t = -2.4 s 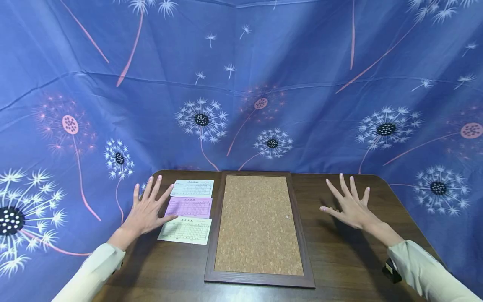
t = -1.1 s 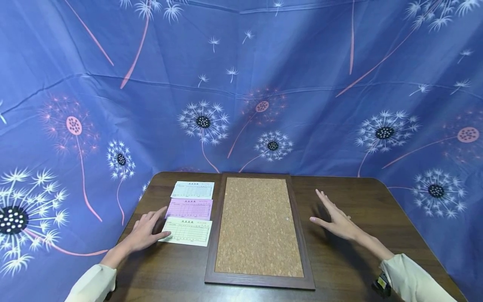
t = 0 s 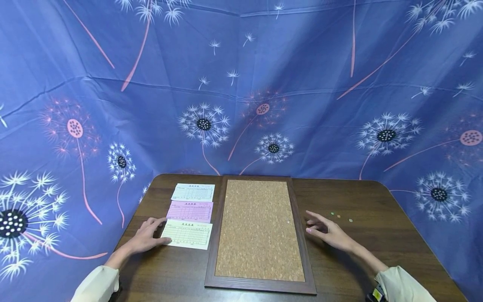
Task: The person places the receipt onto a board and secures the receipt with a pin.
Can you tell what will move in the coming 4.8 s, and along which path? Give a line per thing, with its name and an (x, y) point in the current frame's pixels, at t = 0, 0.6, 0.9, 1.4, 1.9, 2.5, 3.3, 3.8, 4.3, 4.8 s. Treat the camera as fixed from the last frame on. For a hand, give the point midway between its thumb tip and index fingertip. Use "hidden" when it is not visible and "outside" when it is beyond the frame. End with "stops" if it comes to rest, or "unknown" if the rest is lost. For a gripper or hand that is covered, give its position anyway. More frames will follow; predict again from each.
pale green receipt: (186, 234) (187, 234) (187, 236) (185, 239) (183, 243) (182, 232) (189, 215) (200, 211) (213, 209) (223, 206)
left hand: (170, 232) (172, 232) (171, 235) (168, 236) (163, 238) (162, 232) (166, 221) (176, 217) (190, 214) (200, 211)
right hand: (314, 223) (309, 233) (308, 234) (308, 234) (308, 235) (308, 235) (308, 234) (308, 234) (308, 235) (306, 231)

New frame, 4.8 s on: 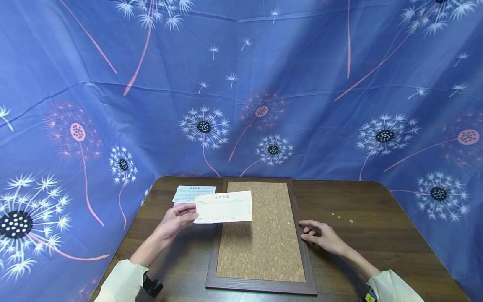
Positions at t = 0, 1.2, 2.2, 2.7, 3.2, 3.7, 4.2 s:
pale green receipt: (223, 207) (246, 216) (254, 214) (255, 206) (254, 196) (254, 191) (255, 191)
left hand: (200, 212) (222, 218) (231, 215) (235, 209) (236, 199) (238, 194) (239, 193)
right hand: (306, 232) (279, 222) (283, 216) (284, 210) (282, 201) (281, 194) (280, 193)

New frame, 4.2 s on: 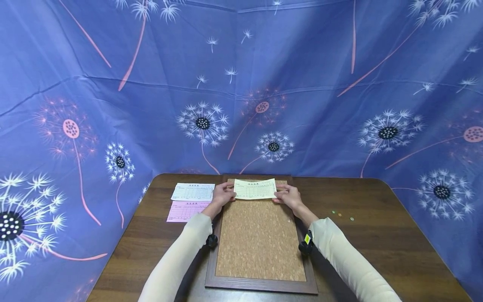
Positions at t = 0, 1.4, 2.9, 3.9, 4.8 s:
right hand: (280, 191) (287, 198) (339, 208) (360, 222) (362, 223)

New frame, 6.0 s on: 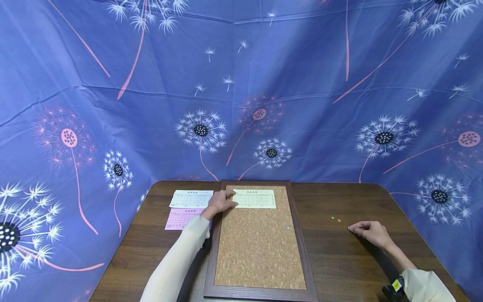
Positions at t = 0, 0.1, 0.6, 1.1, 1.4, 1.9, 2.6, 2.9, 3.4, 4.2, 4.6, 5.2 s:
white thumbtack: (349, 227) (349, 227) (347, 228) (347, 227) (347, 226) (343, 224) (325, 221) (317, 218) (302, 206) (281, 193) (268, 191) (255, 189)
right hand: (358, 232) (358, 232) (354, 231) (353, 230) (354, 229) (351, 227) (332, 223) (324, 220) (308, 208) (286, 195) (273, 192) (260, 190)

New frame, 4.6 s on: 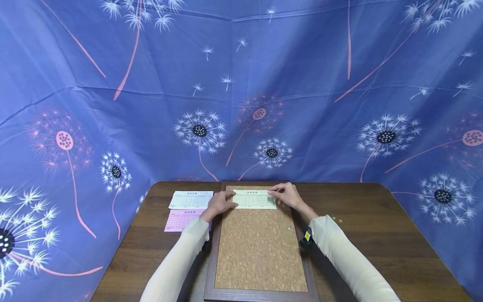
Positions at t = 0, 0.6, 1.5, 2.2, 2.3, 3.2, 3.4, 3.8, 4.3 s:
white thumbtack: (269, 191) (256, 190) (254, 191) (255, 191) (255, 191) (255, 191) hidden hidden hidden
right hand: (274, 193) (260, 190) (258, 191) (259, 191) (260, 191) (260, 193) (262, 195) (272, 199) (295, 211)

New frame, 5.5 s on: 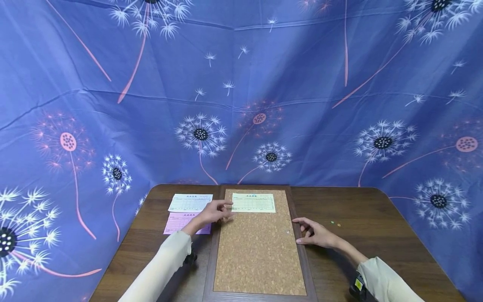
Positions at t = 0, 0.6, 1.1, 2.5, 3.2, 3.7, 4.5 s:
pink receipt: (185, 221) (185, 221) (185, 221) (191, 224) (190, 226) (187, 221) (196, 214)
left hand: (235, 210) (197, 218) (173, 223) (174, 226) (171, 226) (166, 223) (177, 217)

